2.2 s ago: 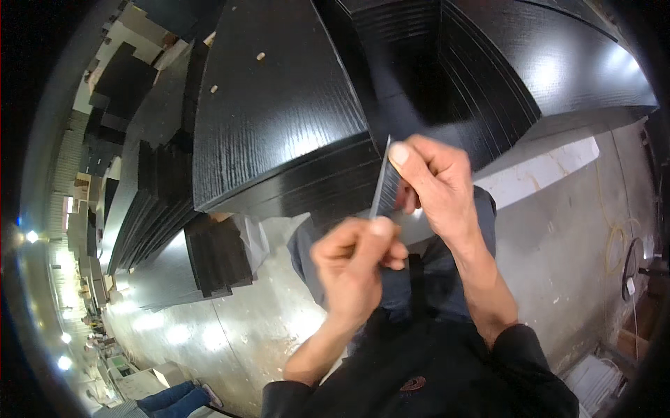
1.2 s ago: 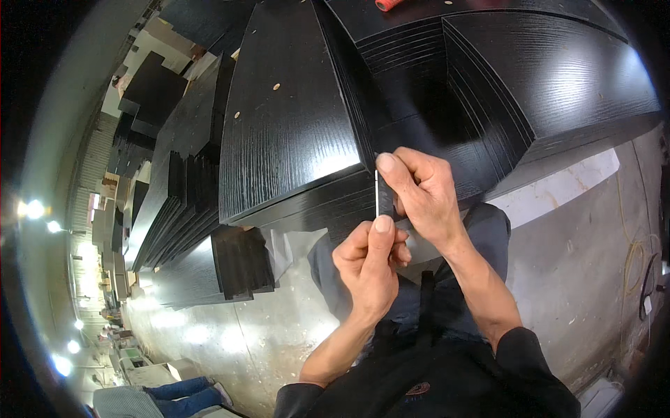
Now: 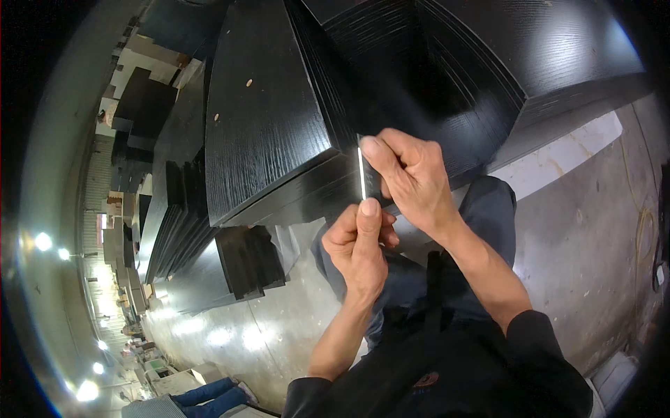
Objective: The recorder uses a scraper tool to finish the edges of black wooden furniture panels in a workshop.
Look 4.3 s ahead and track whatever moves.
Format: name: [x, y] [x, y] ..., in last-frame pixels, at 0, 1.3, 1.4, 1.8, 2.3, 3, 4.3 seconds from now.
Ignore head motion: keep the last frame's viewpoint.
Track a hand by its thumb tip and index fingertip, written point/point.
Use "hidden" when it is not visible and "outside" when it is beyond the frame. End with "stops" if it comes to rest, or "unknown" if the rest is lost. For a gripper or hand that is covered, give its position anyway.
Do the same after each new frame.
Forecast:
flat metal scraper blade: [368, 178] [405, 194] [399, 190] [378, 180] [392, 191] [276, 249] [323, 222]
left hand: [370, 200]/[389, 217] [401, 204]/[415, 213] [393, 204]/[408, 212] [370, 210]/[396, 220] [384, 207]/[401, 215] [282, 274]/[310, 277] [310, 253]/[335, 267]
right hand: [373, 143]/[388, 171] [404, 167]/[415, 176] [397, 165]/[406, 172] [380, 151]/[400, 173] [393, 171]/[398, 179] [361, 218]/[374, 161] [361, 145]/[356, 133]

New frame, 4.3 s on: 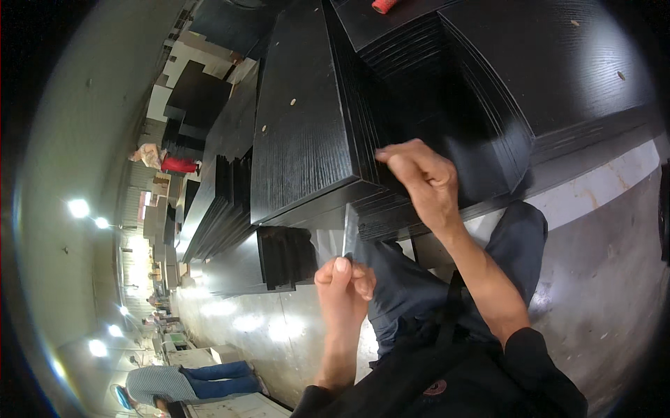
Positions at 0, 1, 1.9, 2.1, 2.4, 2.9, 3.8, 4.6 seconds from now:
flat metal scraper blade: [350, 234] [363, 199] [362, 189] [384, 195] [370, 193] [423, 214] [390, 194] [422, 213]
left hand: [335, 259]/[355, 274] [339, 206]/[352, 233] [338, 197]/[351, 224] [361, 201]/[371, 223] [350, 203]/[362, 228] [412, 230]/[422, 243] [393, 216]/[410, 229] [418, 227]/[429, 238]
right hand: [388, 171]/[386, 159] [380, 171]/[388, 202] [380, 161]/[384, 190] [400, 175]/[401, 202] [389, 171]/[393, 197] [425, 191]/[436, 213] [399, 171]/[406, 179] [429, 189]/[433, 198]

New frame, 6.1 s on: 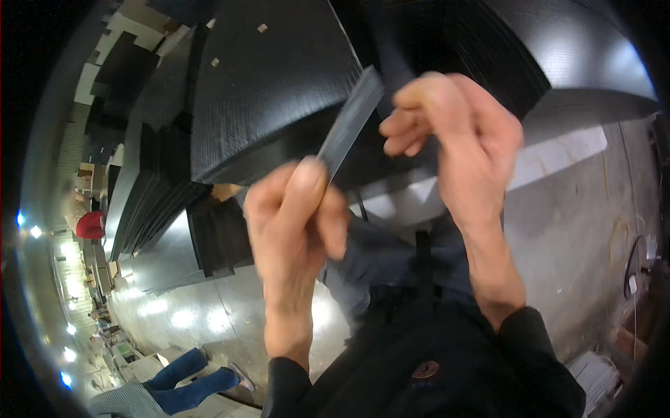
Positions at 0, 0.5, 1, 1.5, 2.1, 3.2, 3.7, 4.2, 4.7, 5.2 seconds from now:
flat metal scraper blade: [348, 125] [279, 234] [306, 204] [298, 209] [306, 204] [387, 202] [394, 178] [387, 174] [386, 170] [394, 177]
left hand: [304, 171]/[326, 211] [287, 242]/[299, 242] [308, 211]/[321, 213] [297, 217]/[309, 221] [304, 211]/[315, 218] [379, 223]/[378, 241] [380, 182]/[387, 195] [371, 174]/[381, 184] [369, 170]/[377, 178] [377, 179]/[385, 186]
right hand: [427, 88]/[404, 105] [392, 211]/[402, 163] [409, 161]/[419, 142] [393, 163]/[402, 150] [378, 183]/[396, 121] [410, 190]/[405, 194] [408, 164]/[410, 176] [405, 162]/[403, 168] [405, 163]/[402, 168] [414, 163]/[411, 172]

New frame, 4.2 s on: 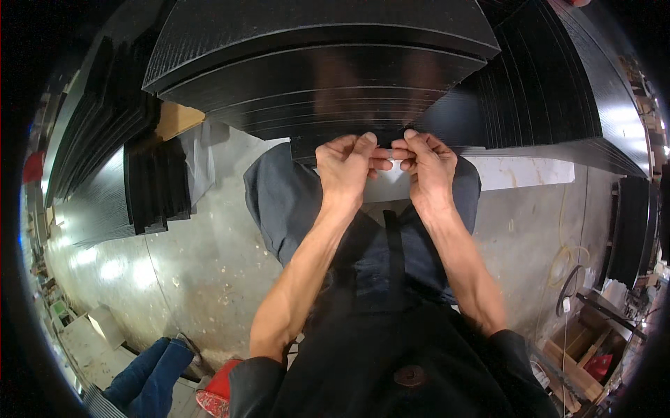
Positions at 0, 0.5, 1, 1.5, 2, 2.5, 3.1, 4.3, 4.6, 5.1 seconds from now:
flat metal scraper blade: [388, 139] [389, 134] [400, 146] [404, 131] [454, 107] [419, 117] [404, 131] [393, 142] [417, 123] [428, 122]
left hand: [371, 134]/[378, 149] [370, 129]/[376, 141] [381, 142]/[388, 153] [383, 129]/[390, 142] [415, 110]/[420, 136] [391, 122]/[391, 147] [379, 135]/[381, 155] [376, 137]/[379, 153] [389, 127]/[395, 146] [399, 122]/[402, 144]
right hand: [411, 131]/[406, 137] [411, 133]/[405, 137] [427, 136]/[420, 145] [431, 121]/[421, 130] [501, 94]/[475, 97] [453, 107]/[434, 118] [429, 120]/[415, 134] [418, 130]/[410, 148] [449, 109]/[436, 131] [462, 104]/[444, 125]

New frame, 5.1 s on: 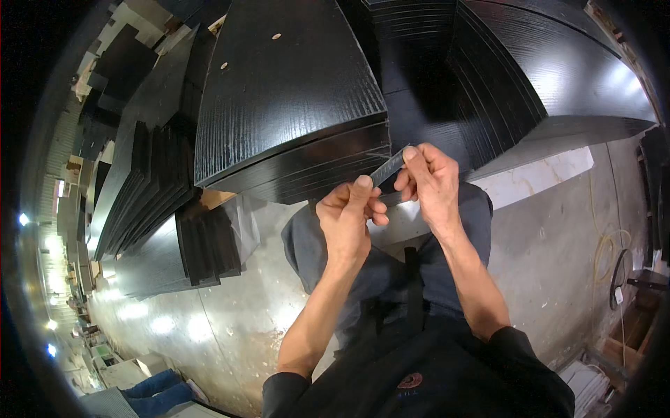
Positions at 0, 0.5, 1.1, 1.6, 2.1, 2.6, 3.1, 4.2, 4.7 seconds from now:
flat metal scraper blade: [387, 168] [381, 190] [378, 185] [392, 190] [350, 181] [287, 240] [296, 233] stops
left hand: [363, 175]/[373, 190] [363, 193]/[371, 201] [360, 185]/[368, 197] [386, 201]/[398, 211] [336, 223]/[360, 234] [289, 253]/[298, 255] [294, 245]/[304, 250] stops
right hand: [409, 145]/[404, 166] [402, 173]/[399, 191] [397, 174]/[396, 193] [400, 165]/[408, 181] [418, 121]/[410, 130] [380, 171]/[385, 134] [364, 238]/[376, 188] [393, 191]/[401, 164] [390, 181]/[392, 159]

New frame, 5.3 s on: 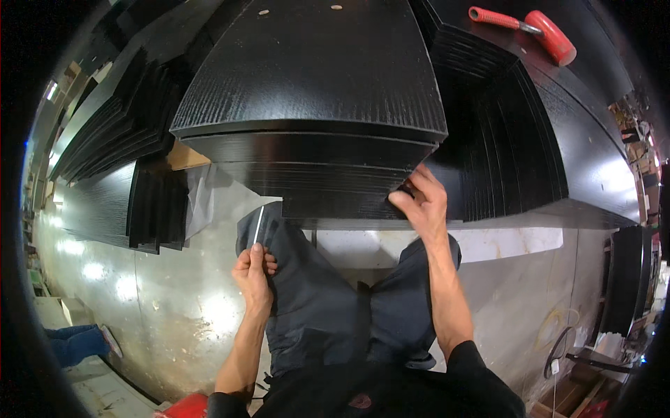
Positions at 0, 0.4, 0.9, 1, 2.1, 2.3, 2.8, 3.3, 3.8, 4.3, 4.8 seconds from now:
flat metal scraper blade: [261, 228] [262, 227] [262, 227] [262, 228] [261, 228] [264, 229] [416, 209] [430, 153] [421, 154] [407, 174] [410, 191]
left hand: [256, 243]/[266, 253] [257, 243]/[268, 253] [259, 244]/[269, 254] [259, 244]/[268, 254] [256, 244]/[267, 254] [258, 245]/[269, 256] [377, 220]/[378, 247] [388, 150]/[389, 191] [380, 154]/[386, 190] [371, 170]/[377, 203] [394, 210]/[406, 232]
right hand: [382, 200]/[395, 160] [391, 193]/[400, 162] [390, 188]/[407, 146] [387, 188]/[410, 138] [415, 156]/[426, 114] [430, 156]/[434, 119] [450, 190]/[426, 208] [481, 132]/[437, 166] [469, 138]/[429, 172] [453, 153]/[417, 185] [436, 158]/[424, 198]

